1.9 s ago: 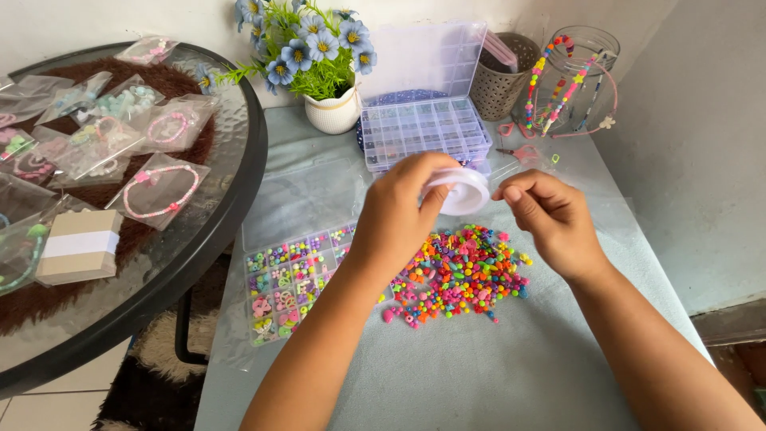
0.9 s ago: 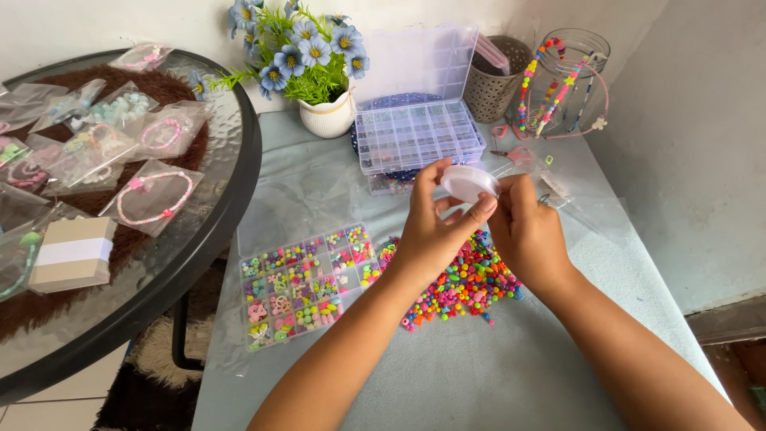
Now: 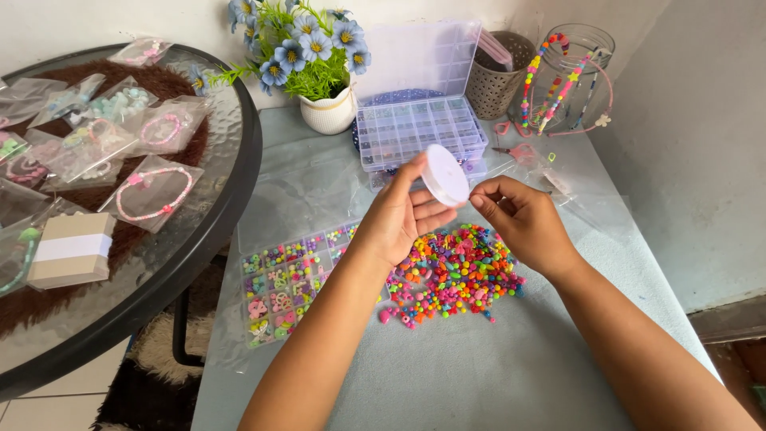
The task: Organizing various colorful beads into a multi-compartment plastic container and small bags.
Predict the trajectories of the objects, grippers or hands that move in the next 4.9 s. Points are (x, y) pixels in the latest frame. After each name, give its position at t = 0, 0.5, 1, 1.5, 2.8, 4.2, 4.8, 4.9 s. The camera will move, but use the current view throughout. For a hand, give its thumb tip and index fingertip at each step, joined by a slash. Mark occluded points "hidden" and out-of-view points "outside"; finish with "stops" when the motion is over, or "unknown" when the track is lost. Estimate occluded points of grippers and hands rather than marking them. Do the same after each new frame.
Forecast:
white spool of clear string: (444, 175) (473, 226) (433, 175) (427, 170) (455, 176) (451, 174) (472, 184) (489, 169)
left hand: (423, 154)/(435, 170) (485, 234)/(481, 203) (452, 194)/(423, 150) (438, 178)/(414, 148) (463, 187)/(453, 184) (456, 187)/(441, 196) (480, 194)/(460, 194) (463, 181)/(433, 155)
right hand: (475, 200)/(473, 201) (488, 199)/(484, 197) (478, 213)/(474, 212) (462, 216)/(458, 219) (485, 193)/(477, 198) (488, 207)/(487, 216) (480, 187)/(480, 178) (498, 177)/(501, 171)

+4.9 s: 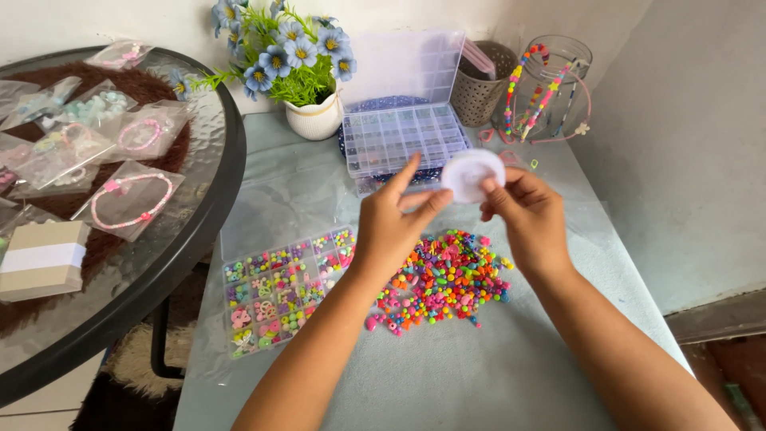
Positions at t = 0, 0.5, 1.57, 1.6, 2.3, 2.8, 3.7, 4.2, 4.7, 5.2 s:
white spool of clear string: (473, 175) (525, 42) hidden hidden hidden hidden hidden hidden hidden hidden
clear compartment box of pastel beads: (287, 289) (287, 289) (302, 286) (303, 286) (307, 290) (302, 281) (330, 279) (345, 266) (345, 246) (361, 249)
small clear plastic wrapper: hidden hidden (317, 190) (316, 190) (421, 113) (434, 116) stops
left hand: (447, 188)/(417, 161) (371, 151)/(373, 132) (231, 308)/(228, 302) (232, 308)/(229, 303) (244, 321)/(236, 318) (235, 301)/(246, 284) (276, 245)/(288, 248) (284, 221)/(231, 216) (277, 210)/(262, 192) (281, 209)/(265, 184)
right hand: (482, 183)/(484, 177) (501, 36)/(524, 21) (342, 213)/(335, 199) (344, 209)/(337, 195) (401, 158)/(402, 128) (377, 286)/(361, 260) (394, 271)/(382, 240) (400, 266)/(393, 230) (409, 255)/(402, 219) (441, 219)/(425, 201)

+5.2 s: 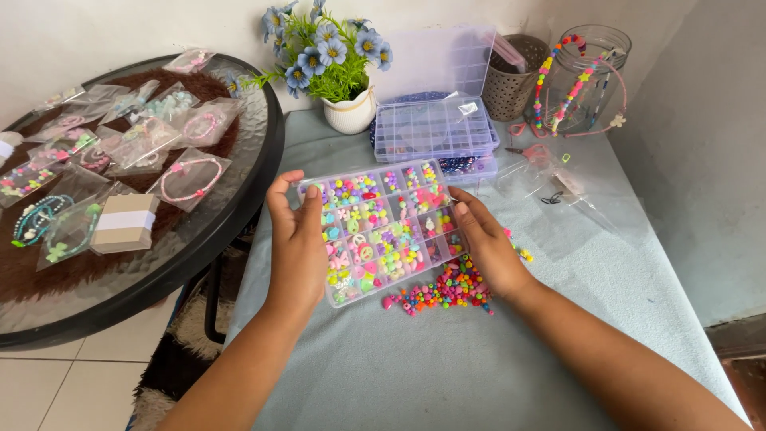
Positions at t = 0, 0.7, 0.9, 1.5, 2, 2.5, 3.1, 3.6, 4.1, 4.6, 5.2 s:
clear compartment box of pastel beads: (379, 229) (416, 178) (443, 133) (446, 139) (435, 134) stops
small clear plastic bag: hidden hidden (353, 250) (353, 250) (353, 250) (353, 250) (353, 250) (353, 250) (353, 250) (353, 250) (315, 267)
left hand: (308, 187)/(298, 166) (340, 133)/(323, 96) (378, 87)/(365, 48) (404, 99)/(381, 89) (388, 120)/(360, 120) (403, 161)/(376, 145) (402, 165)/(365, 145) (453, 342)/(446, 338) (450, 337)/(455, 337) (405, 304)/(405, 281) (347, 294)/(360, 285)
right hand: (454, 204)/(444, 189) (500, 173)/(489, 144) (520, 141)/(514, 105) (510, 126)/(512, 115) (490, 150)/(508, 128) (489, 152)/(504, 139) (493, 160)/(515, 140) (477, 303)/(475, 299) (542, 223)/(529, 214) (544, 225)/(532, 215) (532, 221)/(524, 214)

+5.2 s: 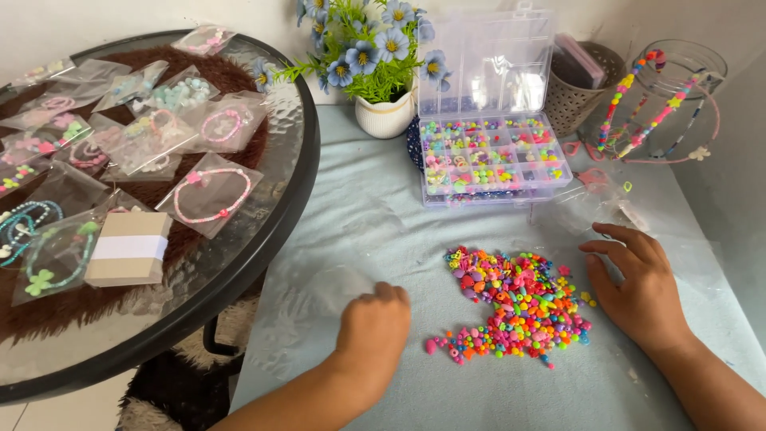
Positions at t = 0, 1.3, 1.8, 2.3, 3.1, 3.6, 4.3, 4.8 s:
small clear plastic bag: (341, 290) (497, 277) (510, 278) (504, 300) (499, 301) (497, 300) (493, 303) (469, 266)
left hand: (374, 319)/(388, 311) (512, 292)/(501, 277) (488, 281)/(475, 271) (498, 303)/(493, 269) (499, 304)/(501, 282) (492, 300)/(499, 279) (495, 314)/(508, 278) (475, 278)/(473, 248)
right hand: (594, 257)/(585, 248) (518, 288)/(518, 292) (527, 276)/(523, 288) (517, 302)/(520, 297) (519, 295)/(496, 295) (516, 305)/(491, 299) (505, 310)/(485, 290) (516, 285)/(510, 272)

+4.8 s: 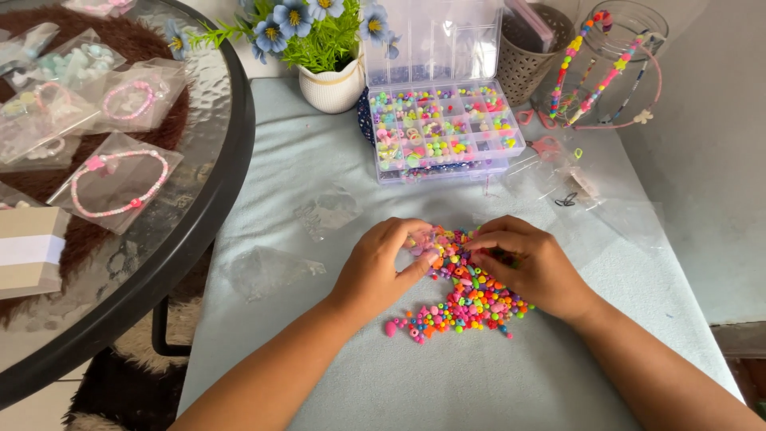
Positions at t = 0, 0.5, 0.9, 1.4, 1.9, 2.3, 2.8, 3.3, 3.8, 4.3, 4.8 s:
small clear plastic bag: (425, 245) (425, 245) (441, 256) (442, 261) (441, 259) (399, 238) (409, 242) (417, 243) (447, 260) (444, 267) (439, 274)
pile of colorful beads: (467, 291) (467, 291) (467, 291) (467, 291) (467, 291) (467, 291) (476, 271) (471, 286) stops
left hand: (433, 258)/(429, 227) (432, 257)/(430, 226) (441, 267)/(443, 237) (446, 274)/(447, 241) (449, 273)/(447, 238) (427, 239)/(397, 209) (431, 250)/(410, 219) (416, 234)/(416, 228) (443, 261)/(437, 242) (449, 263)/(445, 248) (447, 261)/(451, 253)
right hand: (475, 262)/(468, 249) (478, 260)/(476, 244) (476, 260)/(473, 248) (472, 260)/(466, 246) (467, 265)/(463, 241) (469, 274)/(465, 260) (416, 346)/(387, 332) (461, 273)/(452, 264) (484, 247)/(485, 239) (472, 262)/(471, 256) (471, 260)/(471, 258)

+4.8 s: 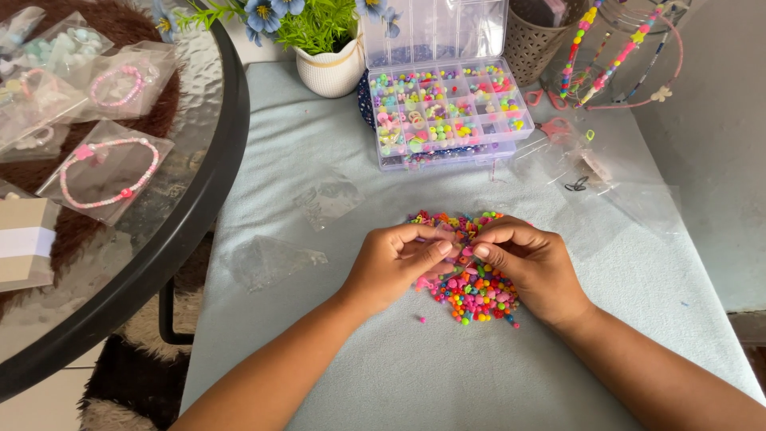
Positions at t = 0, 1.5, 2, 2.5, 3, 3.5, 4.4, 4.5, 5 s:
small clear plastic bag: (442, 262) (430, 248) (443, 257) (441, 260) (432, 241) (427, 238) (435, 257) (434, 257) (425, 248)
large pink bead: hidden (523, 226) (535, 204) stops
left hand: (450, 249)/(454, 240) (438, 230)/(440, 225) (450, 248)/(452, 241) (448, 246)/(452, 238) (425, 216)/(439, 210) (420, 215)/(431, 206) (450, 251)/(447, 233) (450, 249)/(447, 233) (441, 226)/(437, 217)
right hand: (475, 248)/(475, 245) (499, 234)/(494, 225) (482, 237)/(479, 241) (477, 241)/(463, 238) (479, 261)/(473, 252) (472, 275)/(465, 262) (476, 252)/(469, 241) (476, 252)/(467, 243) (441, 275)/(443, 261)

